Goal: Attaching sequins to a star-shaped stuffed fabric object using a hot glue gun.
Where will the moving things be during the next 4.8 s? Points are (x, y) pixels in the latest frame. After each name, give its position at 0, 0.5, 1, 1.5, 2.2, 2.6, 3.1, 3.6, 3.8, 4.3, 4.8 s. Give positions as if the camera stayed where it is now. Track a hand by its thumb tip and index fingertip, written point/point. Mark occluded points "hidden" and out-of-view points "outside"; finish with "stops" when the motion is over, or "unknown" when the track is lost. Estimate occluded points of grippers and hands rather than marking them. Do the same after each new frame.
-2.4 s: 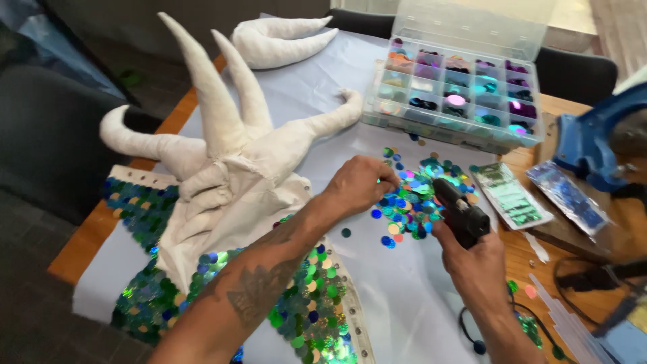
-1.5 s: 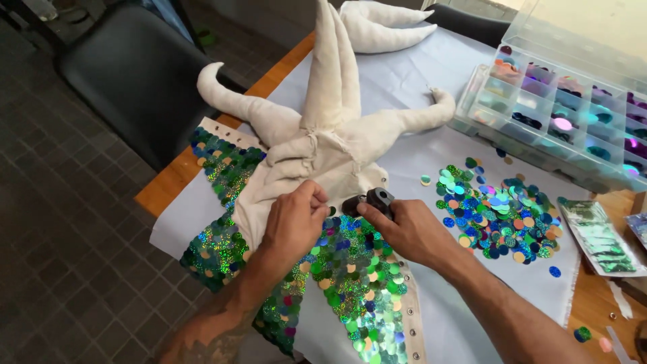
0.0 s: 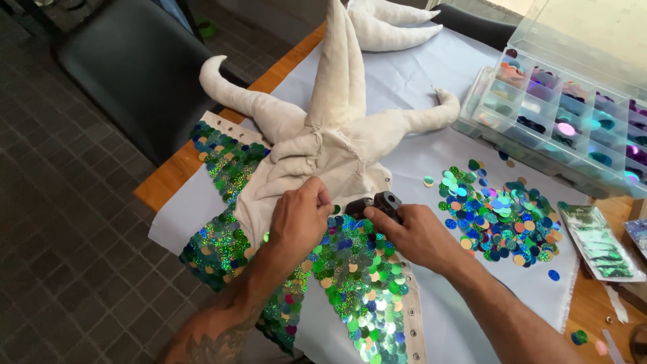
black hot glue gun: (378, 206) (376, 205) (384, 202) (420, 226) (420, 227) (423, 228) (423, 230) (425, 237) (431, 244) (455, 260) (517, 269)
left hand: (331, 207)/(322, 201) (331, 207)/(322, 201) (332, 208)/(323, 202) (335, 209)/(325, 201) (335, 205)/(329, 193) (326, 215)/(336, 213) (326, 228)/(339, 209) (318, 228)/(341, 211) (319, 227)/(343, 212) (382, 259)/(384, 246) outside
right hand: (369, 213)/(393, 242) (367, 212)/(398, 241) (377, 213)/(396, 240) (422, 228)/(415, 263) (422, 232)/(411, 262) (430, 233)/(414, 259) (429, 235)/(412, 260) (415, 249)/(405, 240) (417, 256)/(409, 241) (435, 269)/(430, 255) (493, 274)/(486, 264)

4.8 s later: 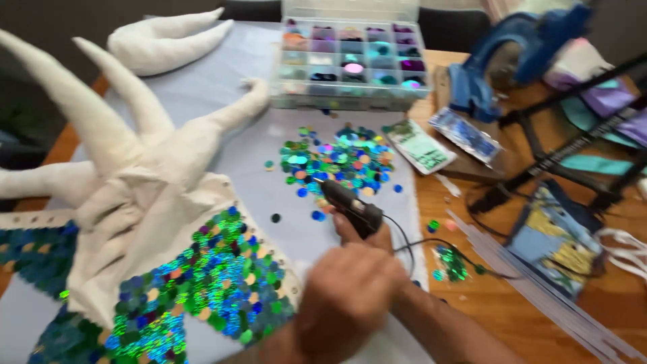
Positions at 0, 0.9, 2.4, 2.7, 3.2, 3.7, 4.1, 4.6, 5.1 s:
black hot glue gun: (354, 208) (362, 200) (293, 235) (295, 235) (297, 232) stops
long translucent glue stick: hidden hidden (471, 288) (454, 268) (441, 265) (436, 262) (440, 253) (437, 269) (431, 276)
left hand: (389, 286)/(394, 271) (397, 260)/(381, 255) (300, 250)/(304, 227) (308, 250)/(305, 231) (314, 247)/(311, 231) (318, 249)/(313, 232) (320, 251)/(315, 230) (321, 251)/(316, 231) (320, 244)/(316, 229)
right hand: (336, 223)/(333, 217) (351, 226)/(363, 217) (355, 274)/(357, 260) (334, 261)/(338, 250) (335, 248)/(338, 241) (345, 246)/(337, 228) (362, 252)/(328, 198) (344, 247)/(325, 202) (326, 264)/(314, 226)

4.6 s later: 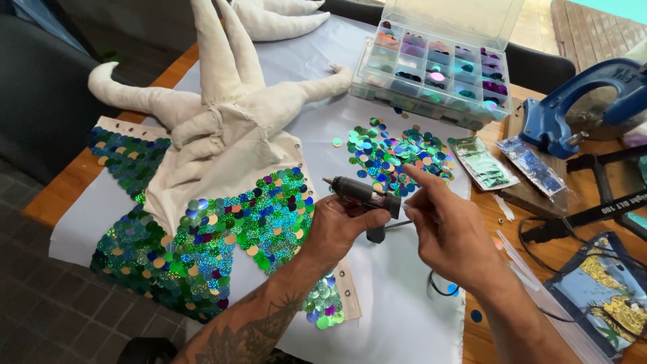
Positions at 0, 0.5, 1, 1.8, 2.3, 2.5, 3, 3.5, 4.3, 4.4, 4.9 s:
black hot glue gun: (368, 197) (370, 195) (375, 186) (356, 180) (290, 171) (277, 168) (270, 168) (269, 169) (259, 174) (257, 172) (264, 168)
long translucent glue stick: (500, 246) (492, 251) (483, 240) (438, 203) (368, 153) (361, 140) (349, 135) (349, 130) (346, 125) (345, 121) (347, 117)
left hand: (384, 216)/(381, 199) (383, 211)/(379, 199) (384, 207)/(386, 192) (358, 211)/(355, 193) (236, 221)/(232, 200) (243, 227)/(235, 201) (243, 231)/(234, 203) stops
right hand: (410, 213)/(407, 166) (391, 223)/(387, 188) (392, 198)/(397, 175) (361, 192)/(354, 190) (294, 177)/(296, 187) (280, 173)/(285, 183) (271, 174)/(278, 186) (269, 176)/(279, 187) (258, 183)/(277, 190) (255, 181)/(273, 189) (263, 177)/(280, 185)

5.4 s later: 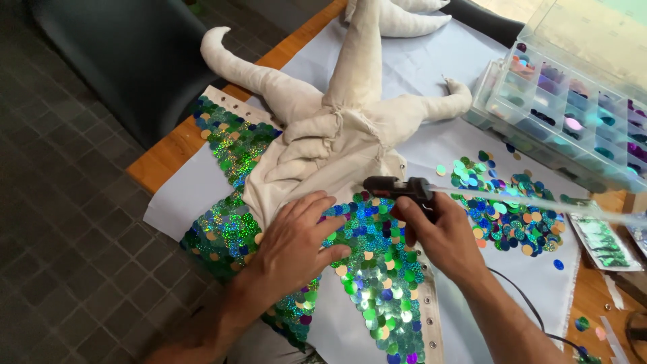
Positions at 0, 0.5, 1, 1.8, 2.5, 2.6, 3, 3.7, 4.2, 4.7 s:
black hot glue gun: (404, 191) (576, 259) (564, 291) (552, 290) (560, 298) stops
long translucent glue stick: (536, 202) outside outside (532, 355) (550, 357) stops
teal green round sequin: hidden hidden hidden hidden hidden hidden (503, 231) (433, 229) (355, 209) (349, 205)
left hand: (345, 256)/(342, 221) (385, 235)/(385, 220) (464, 222)/(469, 209) (486, 221)/(499, 207) (480, 226)/(483, 214) (478, 230)/(482, 219) (461, 249)/(463, 236) (375, 267)/(381, 267) (336, 225)/(342, 214) (334, 223)/(340, 210)
right hand: (402, 202)/(399, 208) (561, 281)/(572, 257) (568, 337)/(582, 290) (557, 340)/(571, 292) (509, 247)/(512, 237) (503, 247)/(507, 233) (509, 238)/(510, 240) (447, 229)/(442, 232) (365, 203)/(363, 209) (358, 200)/(358, 204)

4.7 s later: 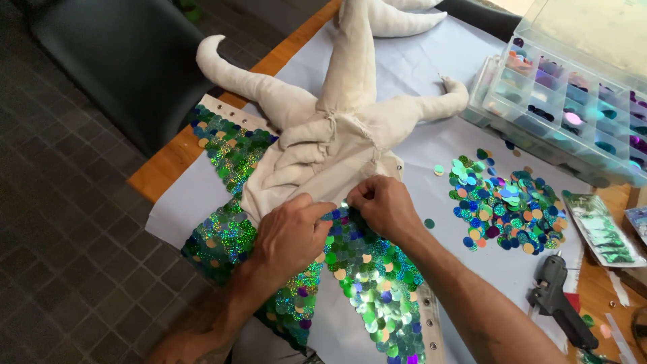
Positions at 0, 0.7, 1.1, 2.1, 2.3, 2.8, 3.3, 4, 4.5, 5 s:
black hot glue gun: (554, 293) (554, 293) (554, 293) (554, 293) (554, 293) (554, 293) (554, 293) (581, 285) (540, 238) (491, 233)
long translucent glue stick: (547, 352) (547, 352) (547, 352) (547, 352) (547, 352) (547, 352) (547, 352) outside outside outside
dark blue round sequin: hidden hidden hidden (300, 216) (293, 219) hidden hidden (428, 199) (429, 206) hidden
left hand: (328, 222)/(334, 209) (316, 213)/(320, 200) (330, 221)/(337, 208) (300, 212)/(316, 194) (294, 215)/(310, 196) (314, 216)/(315, 220) (424, 219)/(419, 215) (425, 200)/(428, 195) (423, 205)/(432, 204) (387, 195)/(385, 190)
right hand: (354, 198)/(354, 203) (351, 201)/(359, 201) (386, 203)/(387, 199) (366, 240)/(350, 203) (376, 229)/(352, 202) (469, 235)/(484, 231) (556, 342)/(576, 294) (568, 311)/(583, 281) (521, 254)/(504, 250) (484, 249)/(463, 249)

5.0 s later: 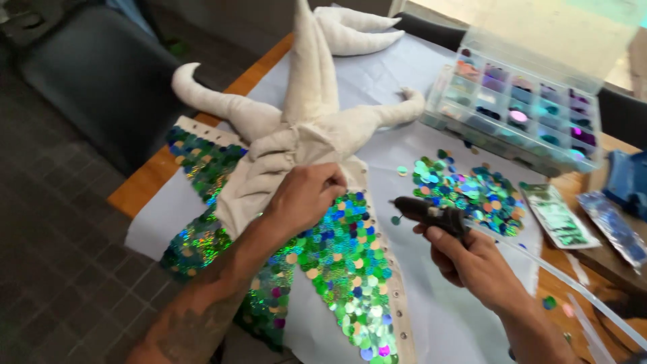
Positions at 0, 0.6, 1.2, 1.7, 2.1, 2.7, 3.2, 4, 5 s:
black hot glue gun: (435, 215) (325, 195) (321, 190) (319, 192) (325, 191) (344, 194) (383, 208) (426, 254) (441, 272)
long translucent glue stick: (561, 278) (437, 182) (412, 157) (409, 161) (417, 169) (428, 191) (455, 210) (509, 262) (502, 270)
left hand: (342, 191)/(341, 186) (278, 212)/(275, 208) (280, 208)/(277, 204) (281, 207)/(279, 203) (284, 201)/(283, 198) (284, 208)/(283, 194) (293, 201)/(296, 197) (295, 198)/(295, 187) (284, 223)/(296, 207)
right hand: (433, 231)/(418, 235) (326, 202)/(339, 229) (321, 201)/(341, 226) (320, 203)/(346, 229) (328, 200)/(341, 230) (354, 201)/(345, 229) (392, 214)/(375, 240) (435, 262)/(412, 278) (456, 287)/(424, 291)

